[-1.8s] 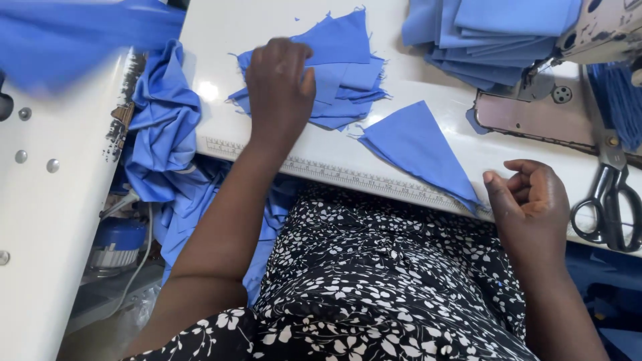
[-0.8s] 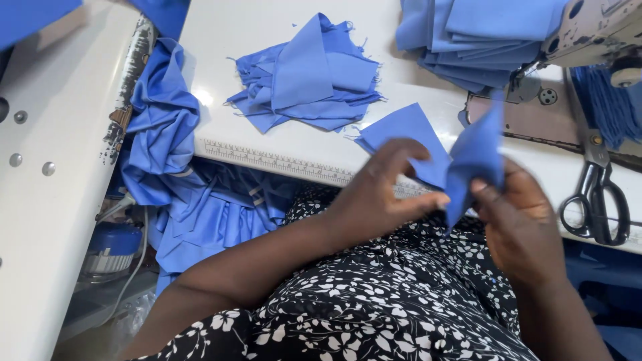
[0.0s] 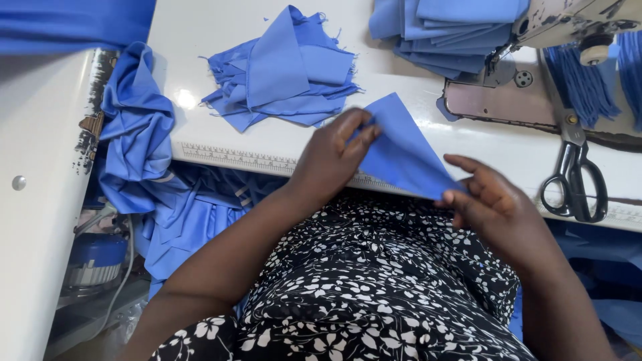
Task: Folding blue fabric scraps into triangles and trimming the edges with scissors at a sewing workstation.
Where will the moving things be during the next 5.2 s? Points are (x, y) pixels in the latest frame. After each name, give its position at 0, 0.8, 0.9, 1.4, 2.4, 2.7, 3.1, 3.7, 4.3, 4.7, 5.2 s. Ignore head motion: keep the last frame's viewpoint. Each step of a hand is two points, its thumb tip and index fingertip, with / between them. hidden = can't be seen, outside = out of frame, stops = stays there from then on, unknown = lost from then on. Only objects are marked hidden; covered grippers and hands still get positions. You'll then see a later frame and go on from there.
black-handled scissors: (571, 130) (571, 130) (571, 130) (571, 130) (571, 130) (571, 130) (571, 130) (576, 138) (559, 246) (535, 259) (511, 221)
blue fabric triangle: (403, 148) (389, 141) (389, 141) (389, 141) hidden hidden hidden hidden hidden hidden hidden
blue fabric triangle: (277, 63) (277, 63) (270, 50) (257, 43) (399, 141) (414, 148) (421, 151) (434, 151) (433, 144) (399, 114) (405, 115)
left hand: (376, 130)/(373, 134) (321, 100)/(321, 91) (290, 104)/(283, 91) (231, 43)/(238, 40) (382, 106)/(373, 109) (400, 126)/(405, 109) (424, 160)/(416, 109) (428, 152)/(419, 104) (431, 146)/(415, 99) (424, 163)/(434, 145) (415, 187)/(439, 166)
right hand: (448, 200)/(444, 158) (453, 162)/(470, 151) (454, 161)/(469, 152) (469, 173)/(477, 154) (435, 176)/(440, 165) (431, 176)/(438, 165) (459, 182)/(475, 170) (568, 204)/(595, 184) (542, 303)/(561, 304) (524, 321)/(557, 326) (488, 285)/(543, 286)

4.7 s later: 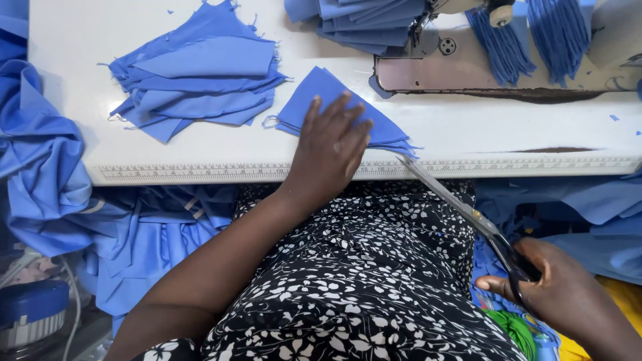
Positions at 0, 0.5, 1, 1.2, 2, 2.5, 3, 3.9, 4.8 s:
black-handled scissors: (480, 221) (454, 189) (449, 189) (449, 191) (428, 173) (405, 145) (397, 143) (396, 143) (422, 173)
blue fabric triangle: (326, 97) (335, 100) (335, 96) (331, 98) (336, 98) (326, 94) (323, 96) (311, 101) (361, 122)
narrow blue fabric strip: hidden hidden hidden hidden hidden hidden (380, 110) (398, 104) (409, 104)
left hand: (365, 144)/(372, 123) (362, 168)/(381, 144) (363, 168)/(379, 143) (362, 170)/(379, 143) (352, 168)/(363, 141) (348, 170)/(360, 140) (350, 168)/(359, 140) (348, 152)/(332, 150) (353, 183)/(366, 150)
right hand: (479, 279)/(508, 277) (444, 252)/(492, 243) (452, 235)/(498, 243) (455, 235)/(498, 244) (431, 220)/(476, 229) (401, 206)/(446, 200) (404, 195)/(444, 206) (405, 190)/(432, 209) (411, 229)/(459, 225)

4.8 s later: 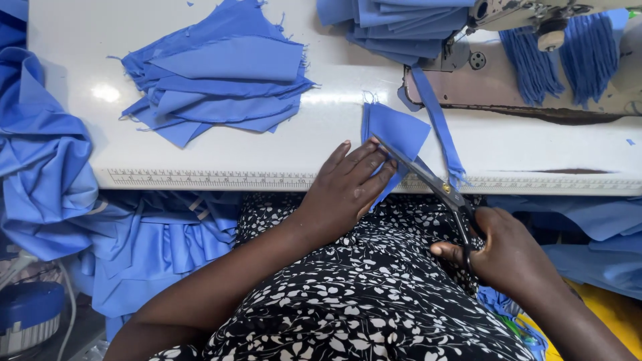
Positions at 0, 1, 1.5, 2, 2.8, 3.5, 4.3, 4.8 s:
black-handled scissors: (451, 195) (430, 173) (441, 174) (490, 240) (460, 214) (455, 221) (484, 194) (524, 200)
blue fabric triangle: (393, 140) (384, 147) (358, 120) (381, 130) (367, 140) (368, 143) (382, 142) (392, 156)
narrow blue fabric strip: (438, 122) (438, 122) (459, 156) (492, 149) (492, 149) (492, 149) (466, 188) hidden
small blue fabric offcut: hidden (403, 121) (437, 109) (466, 136) (466, 136) (466, 136) (516, 143) hidden
left hand: (375, 198)/(393, 167) (372, 198)/(392, 166) (376, 162)/(363, 118) (402, 170)/(387, 137) (385, 197)/(401, 178) (386, 197)/(401, 174) (394, 190)/(408, 169) (379, 180)/(386, 158)
right hand: (432, 247)/(480, 245) (423, 213)/(464, 225) (435, 216)/(468, 233) (490, 287)/(513, 300) (442, 266)/(489, 264) (448, 265)/(482, 281) (478, 221)/(455, 246) (510, 248)/(506, 264)

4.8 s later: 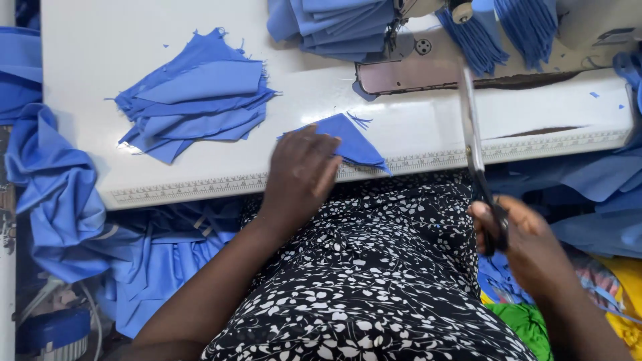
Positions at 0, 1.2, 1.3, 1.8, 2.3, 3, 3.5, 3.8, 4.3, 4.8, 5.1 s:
black-handled scissors: (475, 160) (461, 74) stops
blue fabric triangle: (344, 138) (448, 130) (489, 84) hidden hidden hidden hidden hidden hidden hidden hidden
blue fabric triangle: (203, 81) (203, 81) (203, 81) (203, 81) (203, 81) (152, 89) (183, 44) (206, 103) (212, 97) (216, 89) (216, 88)
left hand: (337, 162)/(339, 141) (400, 139)/(405, 92) (359, 125)/(361, 93) (329, 124)/(325, 106) (330, 124)/(325, 108) (219, 75)/(218, 70) (183, 68)/(171, 75) (211, 132)/(198, 138) (219, 127)/(210, 138) (218, 129)/(213, 125) (218, 128)/(213, 123)
right hand: (475, 209)/(477, 227) (466, 138)/(458, 123) (506, 97)/(499, 85) (481, 4)/(490, 7) (459, 24)/outside (360, 143)/(361, 115) (358, 142)/(356, 121) (360, 142)/(357, 123) (363, 140)/(364, 120) stops

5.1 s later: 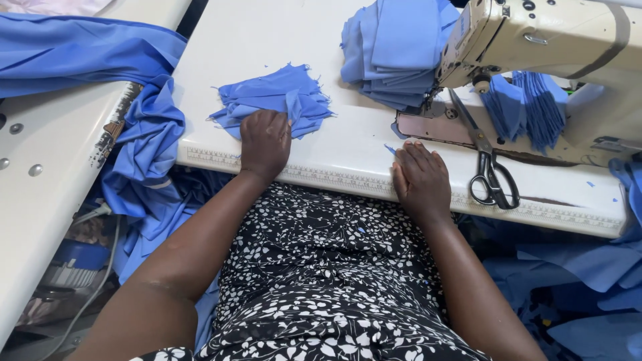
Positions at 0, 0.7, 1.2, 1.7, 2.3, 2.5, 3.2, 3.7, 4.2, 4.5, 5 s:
blue fabric triangle: (293, 104) (292, 106) (371, 168) (360, 141) (367, 155) (361, 145) (371, 147) (371, 150) (354, 120) stops
blue fabric triangle: hidden hidden hidden hidden hidden hidden (280, 83) (280, 83) (294, 72) (351, 100) (370, 173)
left hand: (288, 127)/(284, 124) (287, 126)/(283, 121) (358, 153)/(367, 144) (351, 134)/(357, 127) (351, 128)/(352, 131) (347, 121)/(346, 121) (351, 131)/(349, 118) (370, 177)/(365, 136) (283, 72)/(282, 75) (352, 112)/(356, 115) (355, 148)/(356, 153)
right hand: (394, 164)/(397, 150) (394, 164)/(397, 150) (413, 150)/(401, 144) (383, 149)/(374, 142) (390, 179)/(380, 158) (409, 154)/(403, 145) (418, 157)/(428, 147) (387, 180)/(401, 145) (414, 168)/(416, 155) (381, 171)/(390, 133) (397, 183)/(386, 175)

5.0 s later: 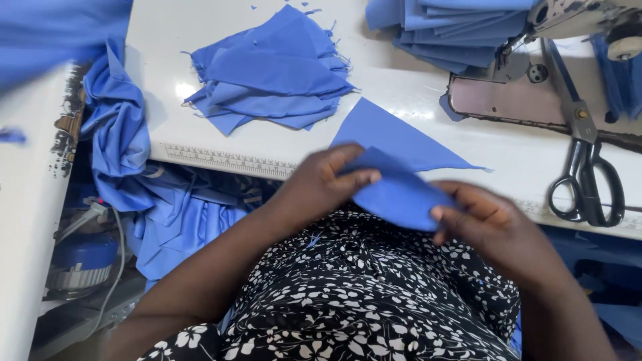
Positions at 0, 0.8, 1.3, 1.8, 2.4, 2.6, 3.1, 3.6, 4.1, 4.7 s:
blue fabric triangle: (399, 196) (394, 145) (406, 157) (377, 147) (377, 147) (377, 147) hidden hidden hidden hidden
blue fabric triangle: (276, 70) (276, 70) (276, 70) (293, 39) (467, 177) (439, 181) (386, 146) (387, 148) (406, 156) (394, 158)
blue fabric triangle: hidden hidden hidden hidden (251, 113) (251, 113) (251, 113) (251, 113) (251, 113) (369, 187)
left hand: (378, 173)/(380, 170) (364, 142)/(370, 123) (393, 190)/(395, 141) (272, 56)/(273, 64) (389, 189)/(379, 136) (383, 182)/(384, 185) (350, 141)/(339, 111) (348, 147)/(344, 124) (391, 197)/(398, 143) (363, 179)/(364, 163)
right hand: (437, 215)/(421, 192) (443, 155)/(442, 145) (469, 158)/(487, 148) (489, 150)/(499, 148) (468, 191)/(454, 175) (460, 200)/(445, 199) (440, 168)/(444, 150) (435, 169)/(443, 149) (443, 171)/(472, 156) (446, 200)/(463, 175)

